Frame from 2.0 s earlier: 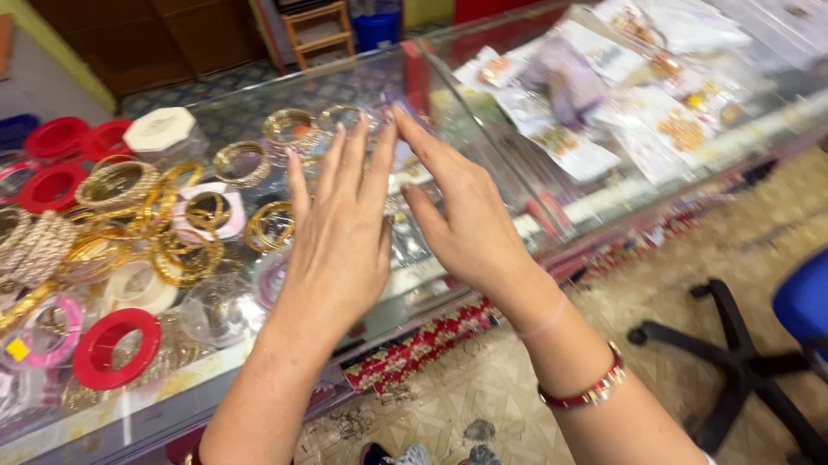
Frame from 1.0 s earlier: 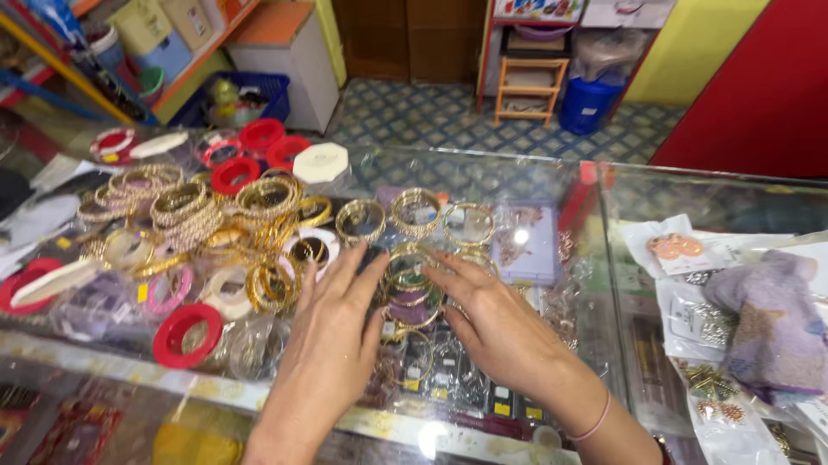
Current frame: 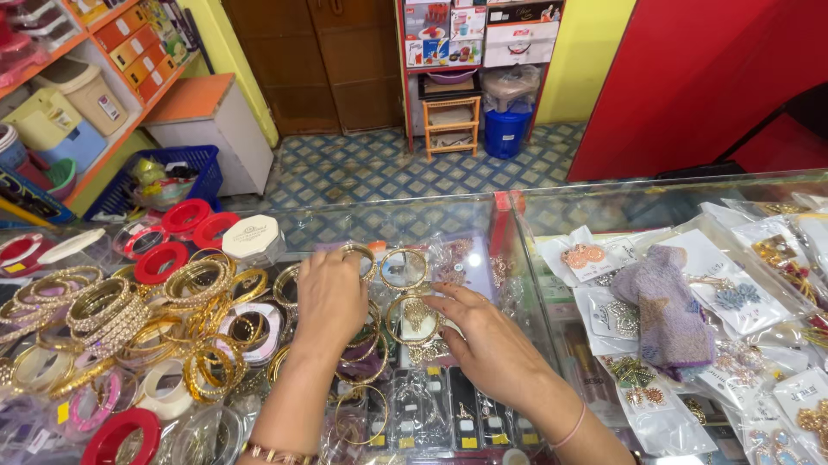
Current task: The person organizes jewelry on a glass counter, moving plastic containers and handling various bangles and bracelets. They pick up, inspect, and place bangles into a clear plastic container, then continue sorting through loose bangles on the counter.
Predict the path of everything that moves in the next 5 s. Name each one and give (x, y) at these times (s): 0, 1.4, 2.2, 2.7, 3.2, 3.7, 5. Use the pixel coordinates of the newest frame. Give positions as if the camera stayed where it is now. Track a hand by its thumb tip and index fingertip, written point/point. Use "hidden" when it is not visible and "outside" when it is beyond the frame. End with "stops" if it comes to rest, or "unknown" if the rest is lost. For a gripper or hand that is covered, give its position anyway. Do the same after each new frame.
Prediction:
left hand: (358, 283)/(355, 260) outside/(408, 430) outside outside outside outside unknown
right hand: (448, 330)/(431, 298) (454, 462)/(424, 425) outside outside outside outside unknown

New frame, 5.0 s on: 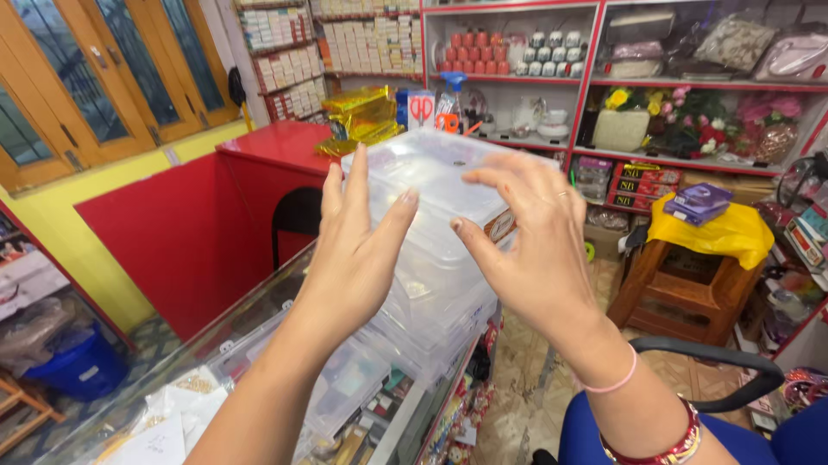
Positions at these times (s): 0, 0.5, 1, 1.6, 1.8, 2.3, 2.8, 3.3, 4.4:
clear plastic box with orange label: (433, 187) (444, 179) (437, 166) (332, 273) (331, 300) (328, 322) (427, 288) stops
clear plastic box with rounded lid: (433, 258) (433, 258) (433, 258) (433, 258) (433, 258) (433, 258) (433, 258) (437, 206) (356, 230)
left hand: (408, 198)/(352, 149) (450, 177)/(368, 165) (381, 208)/(303, 157) (307, 318)/(240, 288) (317, 346)/(263, 308) (324, 371)/(259, 349) (321, 287)/(267, 261) (433, 210)/(357, 207) (345, 249)/(289, 215)
right hand: (460, 231)/(473, 183) (467, 202)/(493, 162) (423, 220)/(446, 179) (335, 331)/(348, 292) (344, 346)/(351, 322) (355, 357)/(353, 342) (372, 308)/(355, 274) (465, 214)/(487, 175) (397, 230)/(409, 197)

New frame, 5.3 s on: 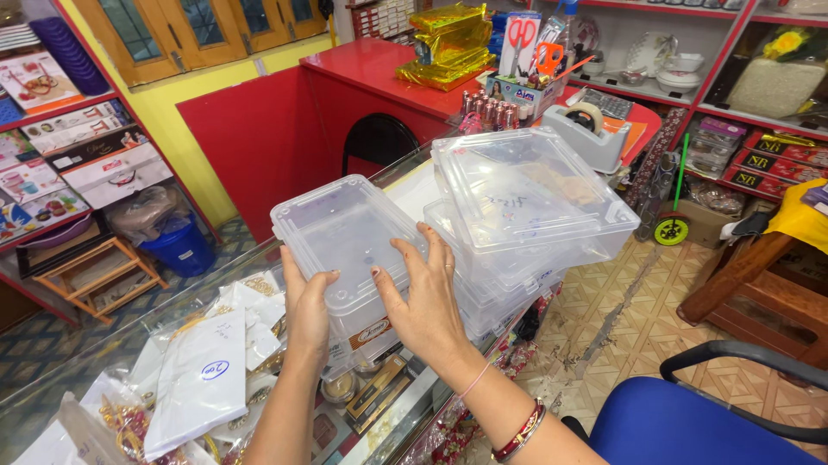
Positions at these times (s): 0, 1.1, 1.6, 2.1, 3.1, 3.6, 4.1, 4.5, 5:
clear plastic box with rounded lid: (349, 252) (347, 300) stops
clear plastic box with angular lid: (530, 200) (522, 204) (512, 211) (452, 187) (331, 235) (336, 243) stops
clear hinged box marked 295: (485, 287) (485, 287) (485, 287) (485, 287) (485, 287) (485, 287) (485, 287) (489, 250) (559, 191)
left hand: (332, 274)/(288, 239) (483, 234)/(430, 192) (473, 257)/(415, 204) (400, 250)/(335, 184) (305, 276)/(249, 238) (411, 283)/(364, 224) (492, 309)/(443, 247) (488, 302)/(436, 249) (519, 256)/(457, 187)
right hand: (376, 272)/(395, 242) (521, 236)/(549, 198) (536, 245)/(599, 202) (487, 248)/(549, 188) (375, 248)/(403, 195) (443, 232)/(470, 187) (488, 262)/(514, 222) (502, 259)/(543, 221) (562, 215)/(601, 180)

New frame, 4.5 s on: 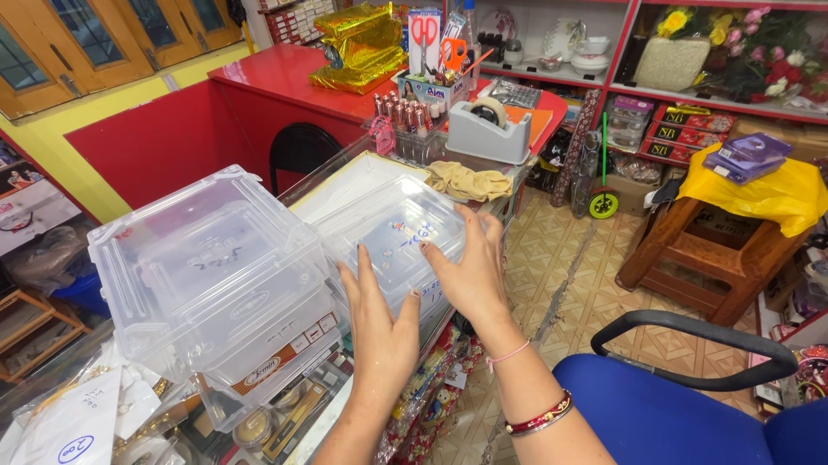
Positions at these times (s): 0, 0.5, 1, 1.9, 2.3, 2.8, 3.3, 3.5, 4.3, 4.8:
clear hinged box marked 295: (399, 243) (481, 160) (419, 200) hidden hidden hidden hidden hidden hidden outside
left hand: (414, 295)/(355, 249) (426, 245)/(356, 182) (354, 279)/(240, 205) outside outside outside outside outside outside outside
right hand: (426, 249)/(461, 206) (469, 198)/(500, 159) (421, 205)/(438, 152) outside outside outside outside outside outside outside

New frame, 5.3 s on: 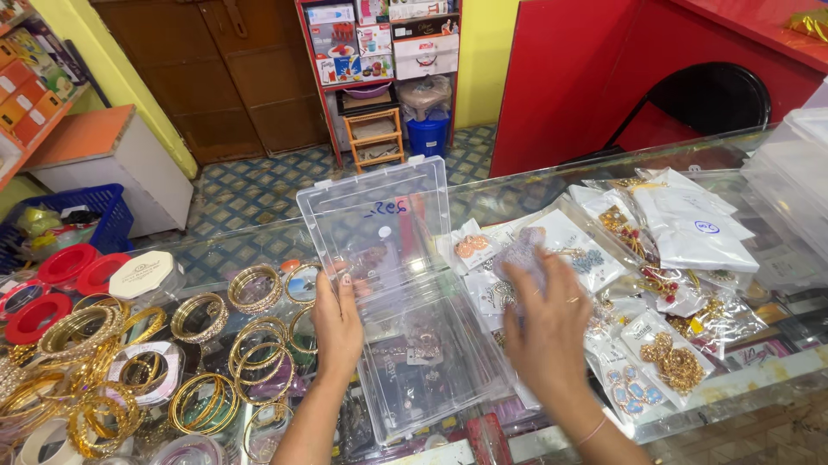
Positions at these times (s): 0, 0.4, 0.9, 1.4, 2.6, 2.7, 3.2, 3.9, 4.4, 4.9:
clear hinged box marked 295: (408, 304) (403, 299) (413, 315) (412, 321) (396, 306) (394, 301) (399, 303) (402, 300) (389, 300) (391, 288)
lavender cleaning cloth: (524, 258) (509, 246) (371, 254) (351, 220) (436, 314) (424, 319) (377, 392) (386, 386) (435, 313) (430, 315)
left hand: (346, 279)/(346, 267) (345, 285)/(303, 249) (395, 319)/(327, 249) (397, 323)/(331, 251) (384, 319)/(313, 252) (384, 320)/(311, 254) (382, 318)/(311, 252) (384, 311)/(315, 246) (378, 311)/(310, 248) (379, 303)/(310, 238)
right hand: (512, 311)/(510, 263) (521, 272)/(521, 236) (388, 291)/(371, 263) (368, 248)/(346, 221) (452, 340)/(445, 301) (428, 364)/(426, 317) (390, 418)/(368, 406) (399, 424)/(374, 393) (442, 341)/(449, 328) (450, 336)/(450, 311)

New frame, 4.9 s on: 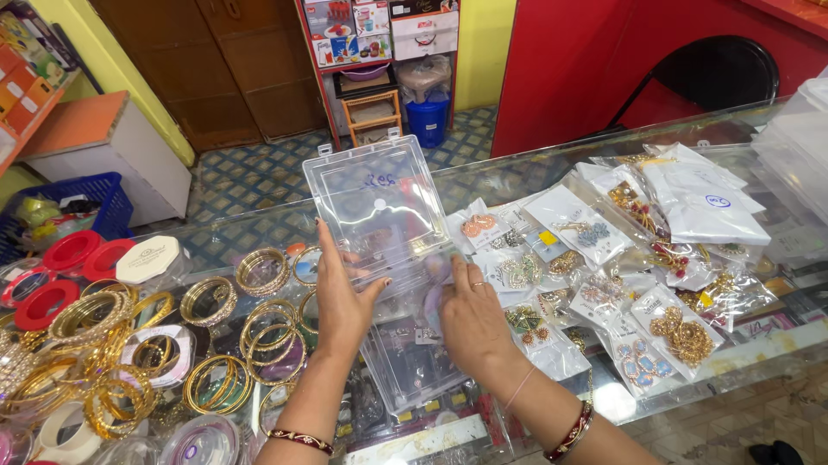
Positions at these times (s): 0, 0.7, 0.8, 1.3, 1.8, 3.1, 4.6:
clear hinged box marked 295: (399, 271) (398, 273) (399, 274) (398, 272) (400, 266) (409, 335) (420, 316)
lavender cleaning cloth: (437, 297) (382, 355) (397, 358) (385, 382) (469, 359) (426, 272) (472, 290)
left hand: (386, 287)/(316, 223) (385, 285)/(314, 220) (385, 284)/(315, 218) (385, 283)/(315, 217) (384, 279)/(316, 211) (371, 328)/(341, 297) (477, 390)/(446, 302)
right hand: (458, 318)/(457, 293) (383, 408)/(378, 386) (400, 399)/(394, 396) (409, 415)/(373, 388) (500, 374)/(456, 357) (431, 310)/(427, 257) (486, 285)/(474, 258)

